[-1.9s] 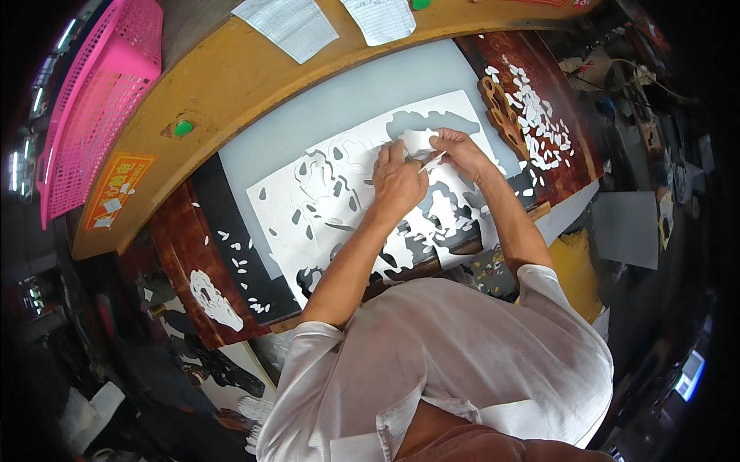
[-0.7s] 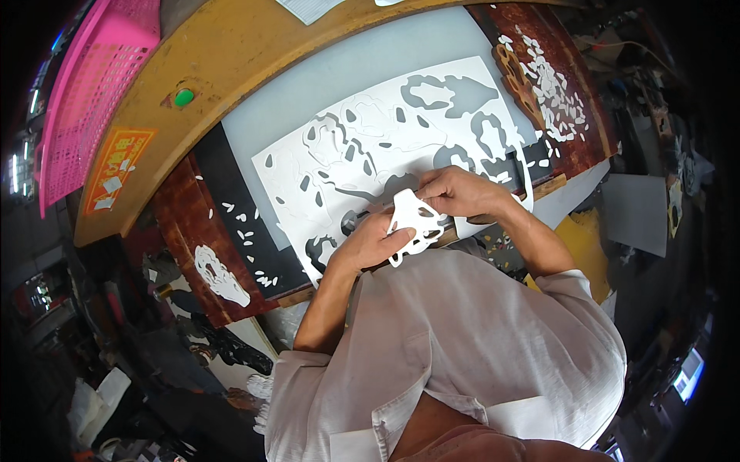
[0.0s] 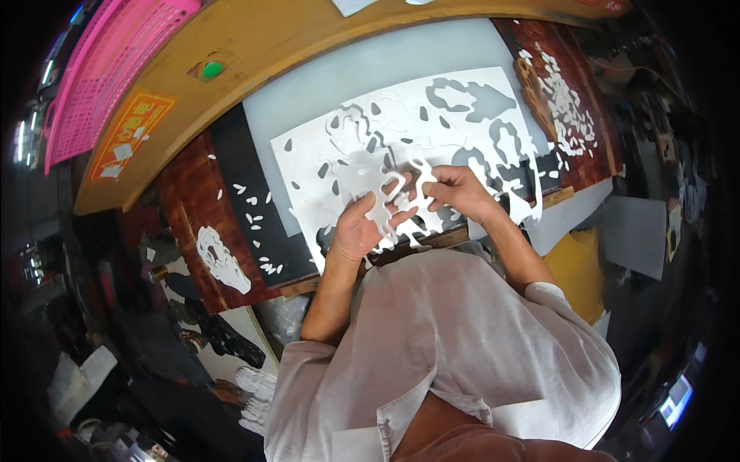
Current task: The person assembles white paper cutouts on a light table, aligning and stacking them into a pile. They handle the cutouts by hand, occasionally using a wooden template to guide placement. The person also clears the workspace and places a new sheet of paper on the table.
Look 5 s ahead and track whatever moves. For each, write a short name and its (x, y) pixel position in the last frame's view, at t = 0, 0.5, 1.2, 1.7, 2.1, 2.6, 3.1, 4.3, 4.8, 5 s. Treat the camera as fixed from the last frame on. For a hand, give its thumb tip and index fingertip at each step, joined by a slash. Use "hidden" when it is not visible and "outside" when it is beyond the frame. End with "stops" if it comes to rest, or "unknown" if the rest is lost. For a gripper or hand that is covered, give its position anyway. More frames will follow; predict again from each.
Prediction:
large white die-cut sheet: (405, 156) (397, 181) (392, 185) (393, 182) (390, 186) (383, 193) (365, 188) (390, 176) (410, 160) (411, 165)
white perforated cutout: (399, 193) (268, 226) (199, 282) (218, 268) (195, 274) (206, 278) (283, 264) hidden hidden hidden
white perforated cutout: (358, 143) (358, 143) (358, 143) (358, 143) (358, 143) (358, 143) (358, 143) (358, 143) (363, 145) (231, 140)
left hand: (370, 192)/(392, 171) (270, 232)/(277, 213) (198, 290)/(196, 285) (225, 285)/(231, 282) (200, 282)/(199, 276) (212, 292)/(202, 285) (278, 291)/(265, 281) (321, 202)/(316, 191) (372, 178)/(371, 174) (229, 162)/(240, 160)
right hand: (425, 185)/(423, 189) (399, 198)/(394, 196) (378, 219)/(376, 217) (380, 219)/(378, 221) (380, 220)/(378, 222) (373, 219)/(371, 220) (283, 225)/(283, 222) (417, 157)/(414, 156) (427, 167)/(421, 157) (425, 172)/(418, 159)

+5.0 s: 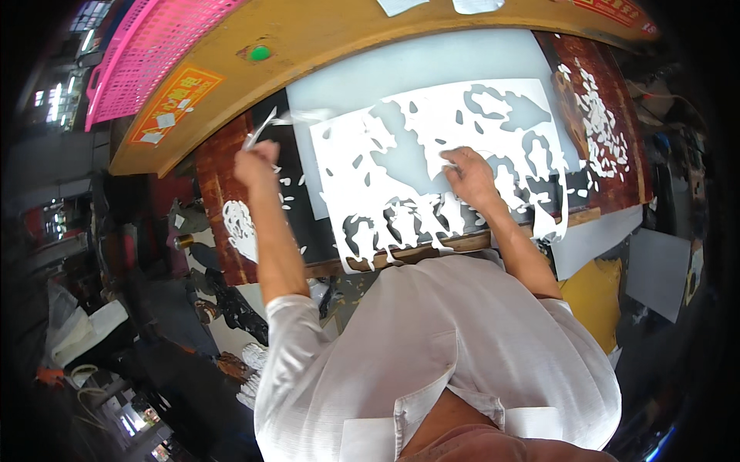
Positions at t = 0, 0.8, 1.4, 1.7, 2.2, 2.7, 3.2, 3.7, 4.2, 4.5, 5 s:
large white die-cut sheet: (437, 162) (419, 172) (432, 173) (433, 170) (431, 167) (446, 164) (440, 163) (452, 162) (445, 169) (454, 167) (447, 174)
white perforated cutout: (268, 124) (370, 179) (182, 251) (233, 245) (237, 235) hidden hidden hidden hidden hidden hidden
white perforated cutout: (437, 124) (437, 124) (437, 124) (437, 124) (437, 124) (448, 126) (446, 120) (455, 119) (446, 118) (441, 130) (439, 128)
left hand: (265, 144)/(275, 143) (353, 191)/(372, 189) (187, 260)/(183, 254) (261, 268)/(250, 260) (362, 201)/(362, 191) (483, 164)/(479, 140) (486, 152)/(480, 128) (489, 159)/(487, 139) (480, 151)/(471, 132) (443, 138)/(434, 127) (439, 147)/(439, 145)
right hand: (450, 170)/(445, 157) (388, 190)/(384, 188) (436, 182)/(429, 176) (438, 179)/(435, 177) (477, 159)/(478, 151) (488, 142)/(496, 136) (491, 130)/(496, 127) (501, 130)/(501, 129) (501, 130)/(499, 126) (517, 146)/(520, 127) (454, 149)/(459, 139)

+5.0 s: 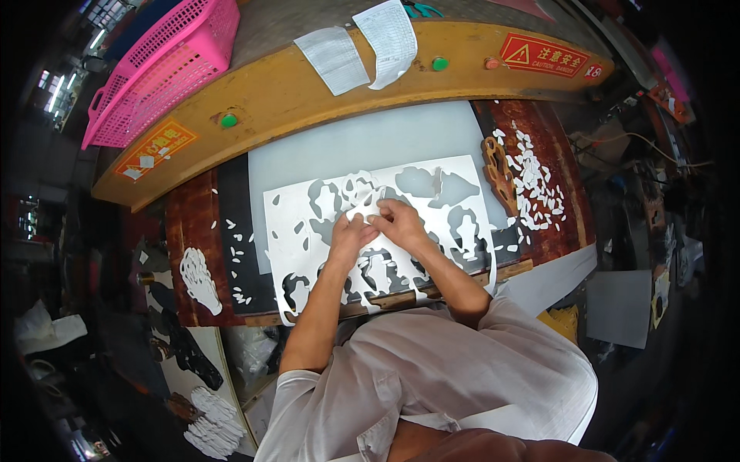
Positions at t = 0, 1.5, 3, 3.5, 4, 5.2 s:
large white die-cut sheet: (382, 237) (382, 237) (375, 237) (359, 242) (359, 234) (359, 234)
white perforated cutout: (363, 199) (350, 214) (182, 300) (190, 291) (187, 294) (188, 298)
left hand: (361, 215)/(363, 214) (345, 207)/(352, 208) (208, 325)/(204, 312) (180, 283)/(177, 284) (177, 287)/(179, 287) (178, 290)/(184, 291)
right hand: (374, 217)/(380, 207) (379, 228)/(387, 235) (387, 217)/(381, 202) (358, 210)/(354, 198) (225, 257)/(218, 254) (181, 292)/(176, 289)

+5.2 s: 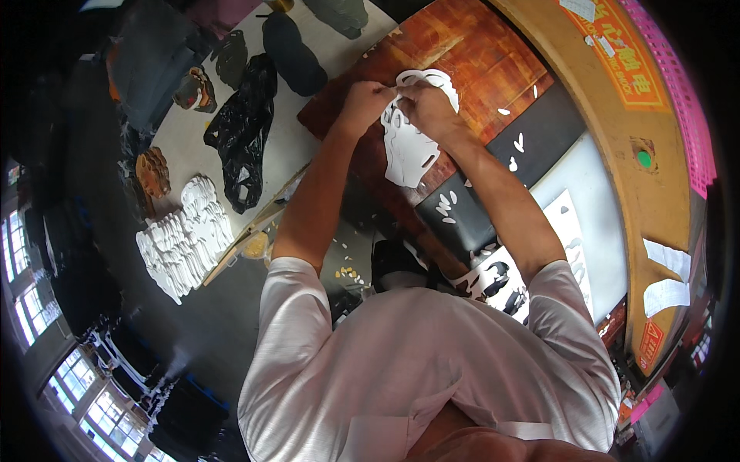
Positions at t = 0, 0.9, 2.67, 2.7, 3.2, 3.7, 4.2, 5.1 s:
large white die-cut sheet: (543, 266) (543, 266) (557, 298) (558, 299) (558, 299) (556, 300) (553, 293) (570, 308)
stack of white cutouts: (414, 129) (424, 110) (419, 116) stops
white perforated cutout: (414, 129) (425, 110) (419, 116) stops
white perforated cutout: (539, 229) (539, 229) (537, 234) (538, 234) (535, 230) (548, 233) (550, 235) (675, 233)
left hand: (394, 92)/(391, 96) (434, 162)/(415, 114) (543, 252)/(536, 243) (544, 252)/(539, 242) (531, 253)/(529, 249) (541, 247)/(550, 245) (533, 236)/(536, 234) (556, 248)/(572, 216)
right hand: (402, 102)/(397, 88) (468, 260)/(461, 249) (543, 272)/(545, 263) (542, 273)/(544, 264) (532, 278)/(538, 277) (557, 269)/(557, 263) (571, 253)/(567, 249) (695, 275)/(691, 267)

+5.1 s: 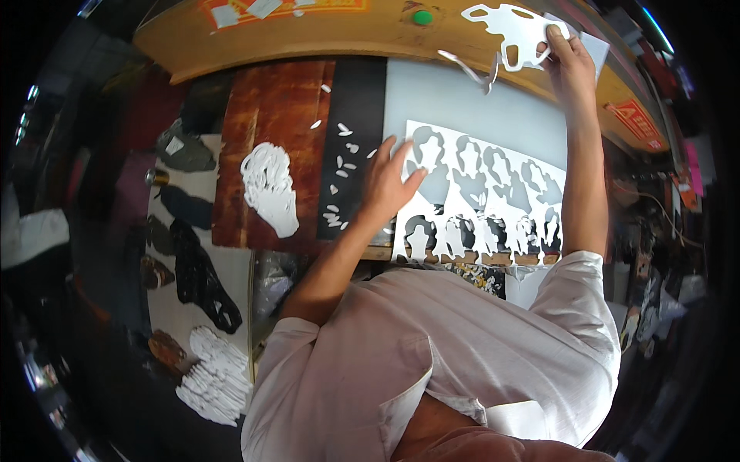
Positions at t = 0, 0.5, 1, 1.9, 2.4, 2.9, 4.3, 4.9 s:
large white die-cut sheet: (483, 196) (452, 203) stops
stack of white cutouts: (269, 187) (269, 187) (269, 187) (269, 187) (269, 187) (269, 187) (253, 176) (261, 186)
white perforated cutout: (512, 35) (413, 74) (352, 137) (355, 148) (334, 155) (291, 157) hidden hidden
left hand: (421, 171)/(408, 138) (354, 141)/(356, 120) (308, 166)/(313, 154) (284, 196)/(297, 207) (262, 219)/(277, 225) (246, 247)/(260, 238) (269, 206)/(250, 190) (276, 212)/(254, 184)
right hand: (552, 31)/(544, 32) (452, 51)/(447, 54) (374, 114)/(374, 120) (388, 129)/(387, 133) (372, 131)/(371, 134) (309, 128)/(315, 130) (246, 189)/(256, 198) (265, 193)/(264, 184)

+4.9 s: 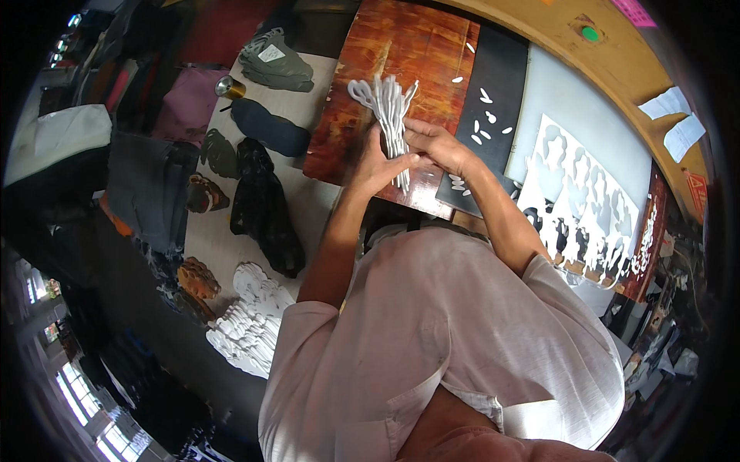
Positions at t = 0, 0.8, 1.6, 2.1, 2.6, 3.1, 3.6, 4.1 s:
stack of white cutouts: (391, 125) (390, 128) (392, 135) (393, 136) (393, 136) (395, 128) (379, 79) (429, 131)
left hand: (413, 158)/(389, 120) (400, 162)/(388, 122) (396, 162)/(385, 130) (396, 161)/(383, 131) (402, 164)/(383, 130) (411, 168)/(386, 126) (391, 145)/(368, 107) (480, 193)/(470, 180)
right hand: (406, 134)/(398, 124) (398, 132)/(396, 134) (409, 143)/(399, 140) (412, 139)/(406, 138) (403, 143)/(403, 137) (400, 148)/(400, 137) (389, 129)/(378, 115) (614, 232)/(619, 235)

